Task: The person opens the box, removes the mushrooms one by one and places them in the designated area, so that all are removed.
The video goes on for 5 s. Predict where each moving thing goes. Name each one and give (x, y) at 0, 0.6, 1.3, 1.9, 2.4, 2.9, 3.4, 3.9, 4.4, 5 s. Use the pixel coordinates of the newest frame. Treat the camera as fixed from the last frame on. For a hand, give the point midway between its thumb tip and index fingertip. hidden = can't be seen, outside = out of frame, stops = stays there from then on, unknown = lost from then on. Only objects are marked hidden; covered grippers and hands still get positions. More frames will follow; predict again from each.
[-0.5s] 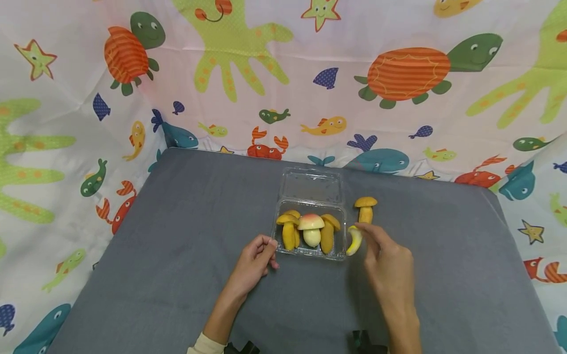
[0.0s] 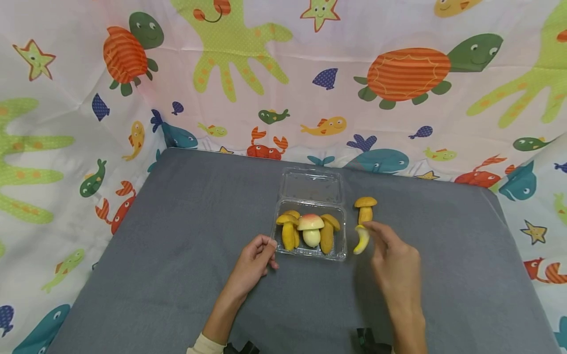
small slender pale-yellow mushroom: (363, 239) (370, 236) (388, 223) (397, 217) (397, 215) (395, 215) (393, 215) (392, 215) (389, 213) (386, 214)
right hand: (370, 227) (379, 224) (395, 212) (404, 206) (404, 205) (401, 205) (397, 203) (395, 203) (391, 203) (386, 203)

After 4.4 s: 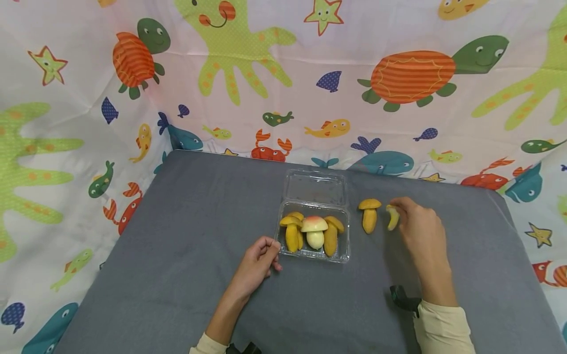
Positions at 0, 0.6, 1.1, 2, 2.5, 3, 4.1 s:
right hand: (395, 206) (390, 206) (390, 206) (394, 207) (395, 203) (390, 196) (338, 215)

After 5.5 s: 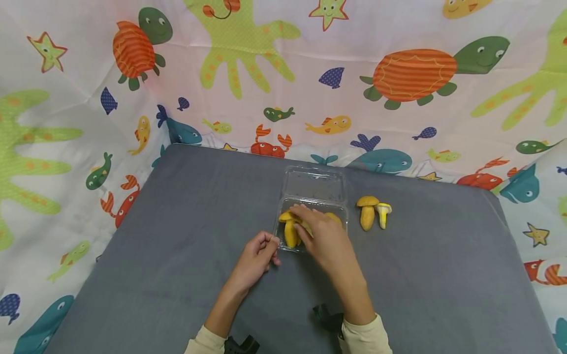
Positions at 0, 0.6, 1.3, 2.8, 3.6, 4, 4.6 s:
long golden-yellow mushroom: (290, 230) (290, 229) (291, 230) (304, 225) (318, 223) (331, 219) (351, 216)
right hand: (295, 217) (290, 218) (290, 217) (307, 207) (322, 204) (336, 201) (358, 198)

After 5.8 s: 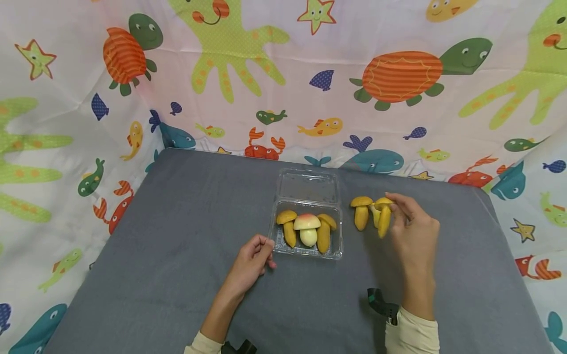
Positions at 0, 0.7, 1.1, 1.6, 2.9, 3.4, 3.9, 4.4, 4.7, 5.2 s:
long golden-yellow mushroom: (384, 216) (406, 218) (409, 219) (409, 219) (396, 218) (393, 218) (392, 218) (391, 214) stops
right hand: (390, 198) (412, 201) (415, 203) (414, 203) (398, 203) (393, 204) (392, 203) (399, 202) (388, 198) (361, 202)

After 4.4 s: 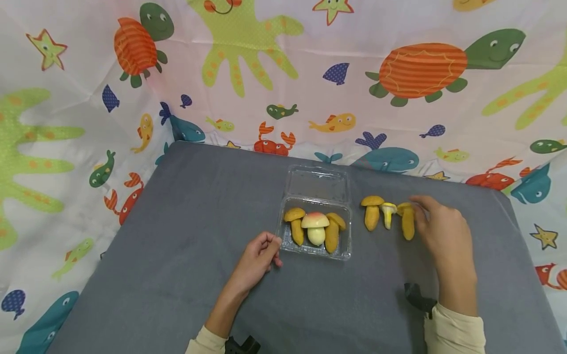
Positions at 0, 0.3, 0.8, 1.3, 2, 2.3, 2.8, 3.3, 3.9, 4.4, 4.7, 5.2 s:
right hand: (413, 203) (402, 199) (374, 203) (358, 214) (324, 222) (324, 222) (320, 222) (318, 221) (318, 221) (317, 219) (318, 218) (319, 215)

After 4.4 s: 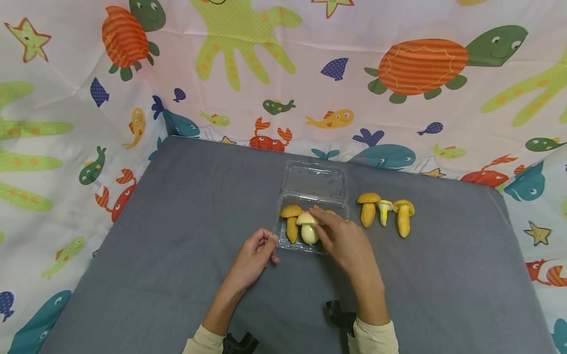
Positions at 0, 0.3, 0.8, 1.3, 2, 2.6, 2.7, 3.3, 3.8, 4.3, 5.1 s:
plump cream mushroom with red-tinted cap: (308, 226) (307, 227) (309, 223) (315, 219) (332, 212) (352, 209) (355, 210) (370, 216) (372, 223) (371, 228) (365, 235)
right hand: (314, 217) (315, 216) (316, 213) (324, 209) (343, 203) (364, 201) (368, 201) (383, 206) (382, 213) (380, 218) (371, 226)

